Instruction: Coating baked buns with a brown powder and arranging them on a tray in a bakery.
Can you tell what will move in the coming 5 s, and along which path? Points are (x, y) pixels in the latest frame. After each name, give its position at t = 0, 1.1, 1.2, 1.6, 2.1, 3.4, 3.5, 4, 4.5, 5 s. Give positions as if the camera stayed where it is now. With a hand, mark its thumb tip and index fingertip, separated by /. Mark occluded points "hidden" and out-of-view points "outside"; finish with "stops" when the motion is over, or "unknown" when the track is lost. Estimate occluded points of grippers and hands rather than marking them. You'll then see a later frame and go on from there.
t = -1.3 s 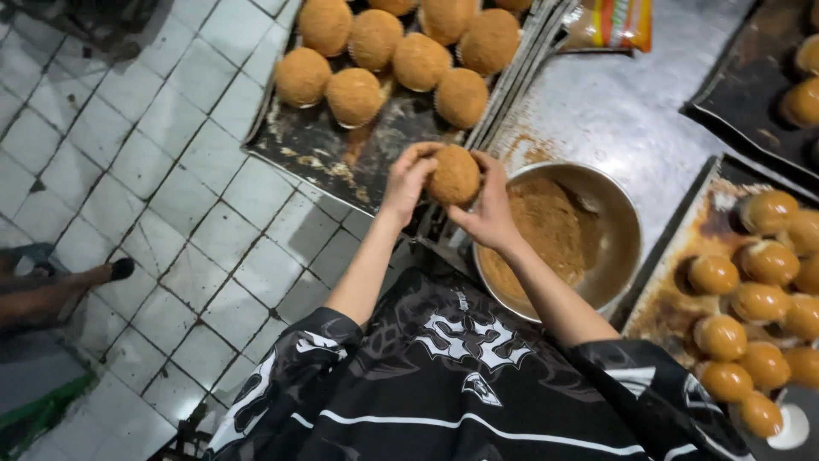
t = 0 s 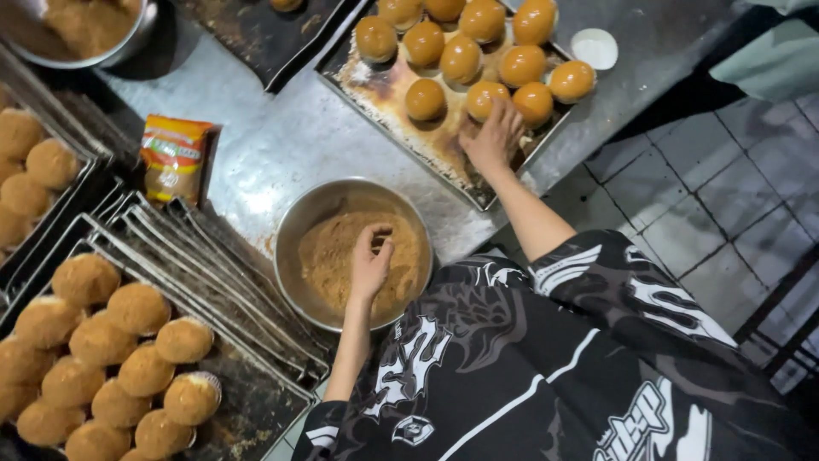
round bun in patterned paper cup: (486, 102) (340, 292) (336, 302) (323, 307) (333, 287) (330, 292) (330, 290) (328, 296) (349, 265) (364, 254)
left hand: (389, 240)/(389, 226) (316, 283)/(341, 274) (303, 302)/(322, 290) (294, 313)/(312, 296) (306, 290)/(322, 275) (300, 300)/(322, 281) (301, 297)/(324, 277) (301, 305)/(320, 287) (331, 267)/(338, 267) (313, 291)/(314, 284)
right hand: (464, 136)/(493, 98) (330, 306)/(315, 254) (304, 264)/(302, 245) (368, 299)/(363, 285) (331, 263)/(316, 249) (371, 284)/(358, 271) (344, 294)/(331, 278) (384, 281)/(359, 264) (332, 276)/(351, 248) (345, 259)/(365, 242)

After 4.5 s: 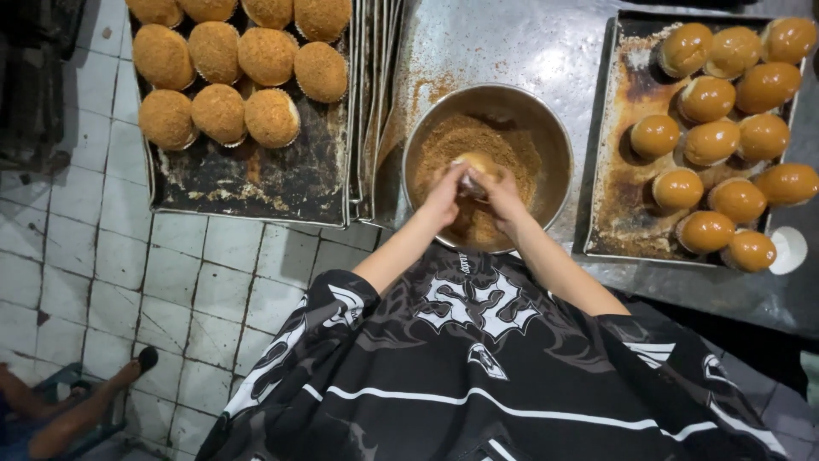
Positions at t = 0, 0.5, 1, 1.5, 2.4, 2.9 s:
round bun in patterned paper cup: (475, 173) (503, 180) (363, 149) (303, 122) (313, 126) (313, 126)
left hand: (466, 159)/(458, 163) (447, 159)/(445, 154) (320, 153)/(311, 144) (286, 153)/(275, 146) (483, 163)/(487, 147) (537, 188)/(543, 177)
right hand: (469, 166)/(491, 164) (494, 167)/(509, 173) (354, 180)/(377, 112) (283, 154)/(303, 86) (581, 173)/(614, 152) (658, 178)/(724, 174)

